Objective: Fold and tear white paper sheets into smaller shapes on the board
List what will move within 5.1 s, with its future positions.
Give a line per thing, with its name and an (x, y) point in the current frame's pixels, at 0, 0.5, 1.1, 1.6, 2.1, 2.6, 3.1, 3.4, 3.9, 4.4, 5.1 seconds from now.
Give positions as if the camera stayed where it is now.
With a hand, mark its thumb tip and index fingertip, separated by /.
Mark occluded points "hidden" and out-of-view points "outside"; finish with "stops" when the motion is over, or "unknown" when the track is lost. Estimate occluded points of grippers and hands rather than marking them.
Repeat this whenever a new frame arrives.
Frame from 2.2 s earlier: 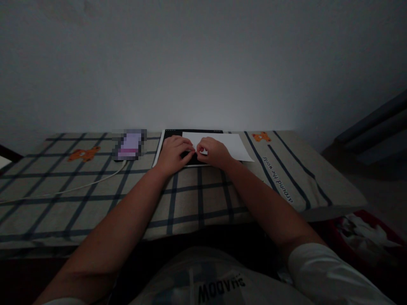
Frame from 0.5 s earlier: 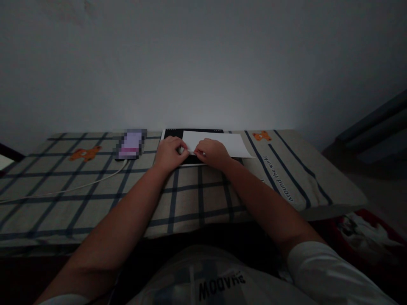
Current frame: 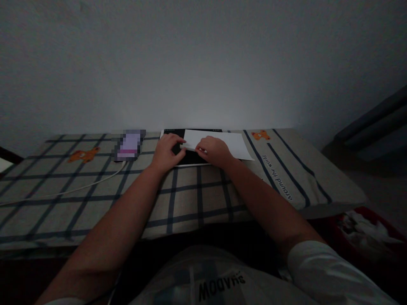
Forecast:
white paper sheet with perforated edge: (216, 143) (215, 144) (215, 143) (216, 144) (215, 145) (215, 144) (206, 140) (206, 141) (195, 139) (193, 140) (185, 138)
left hand: (184, 149)/(185, 145) (184, 152)/(185, 151) (180, 146)/(180, 148) (192, 152)/(192, 148) (186, 148)/(187, 148) (194, 153)/(194, 151) (187, 149)/(187, 149) (193, 152)/(192, 153) (184, 147)/(185, 148) (192, 151)/(191, 153) (180, 143)/(181, 146)

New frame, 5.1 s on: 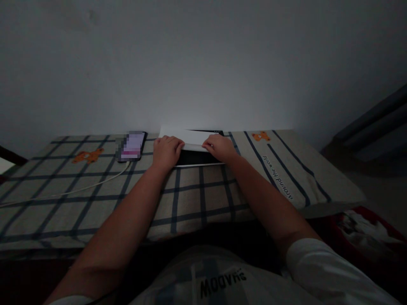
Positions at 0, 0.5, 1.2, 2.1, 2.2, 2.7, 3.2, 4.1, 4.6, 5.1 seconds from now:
white paper sheet with perforated edge: (187, 139) (184, 140) (176, 140) (176, 141) (176, 141) (177, 141) (181, 141) (186, 141) (193, 140) (197, 140)
left hand: (183, 143)/(183, 146) (194, 151)/(194, 152) (186, 146)/(186, 147) (185, 145)/(184, 148) (185, 146)/(184, 147) (186, 146)/(185, 149) (191, 150)/(191, 151) (194, 152)/(194, 153) (186, 146)/(186, 148) (187, 147)/(186, 149)
right hand: (203, 145)/(204, 147) (197, 150)/(199, 151) (203, 144)/(205, 146) (204, 142)/(210, 145) (204, 142)/(210, 145) (207, 138)/(207, 141) (200, 148)/(200, 150) (198, 151)/(202, 152) (203, 147)/(206, 149) (203, 147)/(205, 145)

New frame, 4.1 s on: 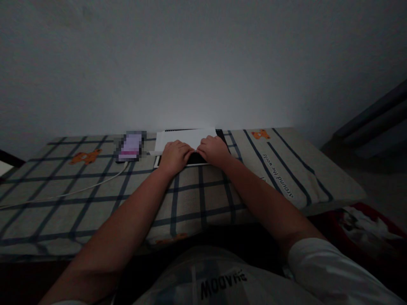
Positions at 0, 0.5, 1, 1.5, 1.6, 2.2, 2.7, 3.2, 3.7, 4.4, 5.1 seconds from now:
white paper sheet with perforated edge: (185, 141) (192, 139) (196, 139) (203, 140) (208, 138) (208, 140) (213, 143) (215, 143) stops
left hand: (193, 151)/(193, 152) (184, 146)/(184, 147) (186, 147)/(184, 148) (188, 148)/(188, 148) (182, 144)/(182, 146) (182, 143)/(180, 143) (189, 149)/(191, 150) (191, 150)/(191, 151) stops
right hand: (197, 151)/(201, 152) (202, 146)/(205, 148) (202, 146)/(204, 144) (197, 149)/(200, 149) (201, 146)/(204, 147) (206, 143)/(206, 145) (193, 148)/(193, 153) (193, 148)/(194, 149) (193, 149)/(192, 148) (192, 149)/(194, 152) (194, 149)/(196, 151)

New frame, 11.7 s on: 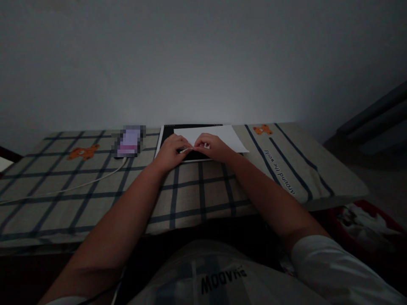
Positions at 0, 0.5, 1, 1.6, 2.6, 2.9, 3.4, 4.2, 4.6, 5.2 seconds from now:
white paper sheet with perforated edge: (207, 140) (207, 140) (207, 140) (204, 140) (205, 142) (203, 141) (203, 140) (202, 141) (199, 140) (196, 141)

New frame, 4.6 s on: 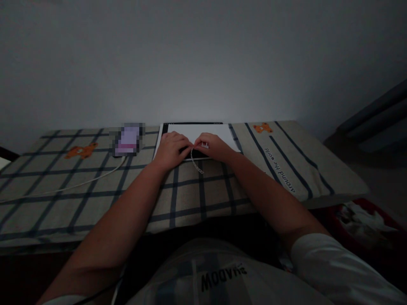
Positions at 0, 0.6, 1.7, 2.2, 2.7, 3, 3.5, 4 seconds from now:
white paper sheet with perforated edge: (199, 138) (195, 139) (196, 140) (196, 138) (192, 139) (192, 139) (188, 139) (187, 138)

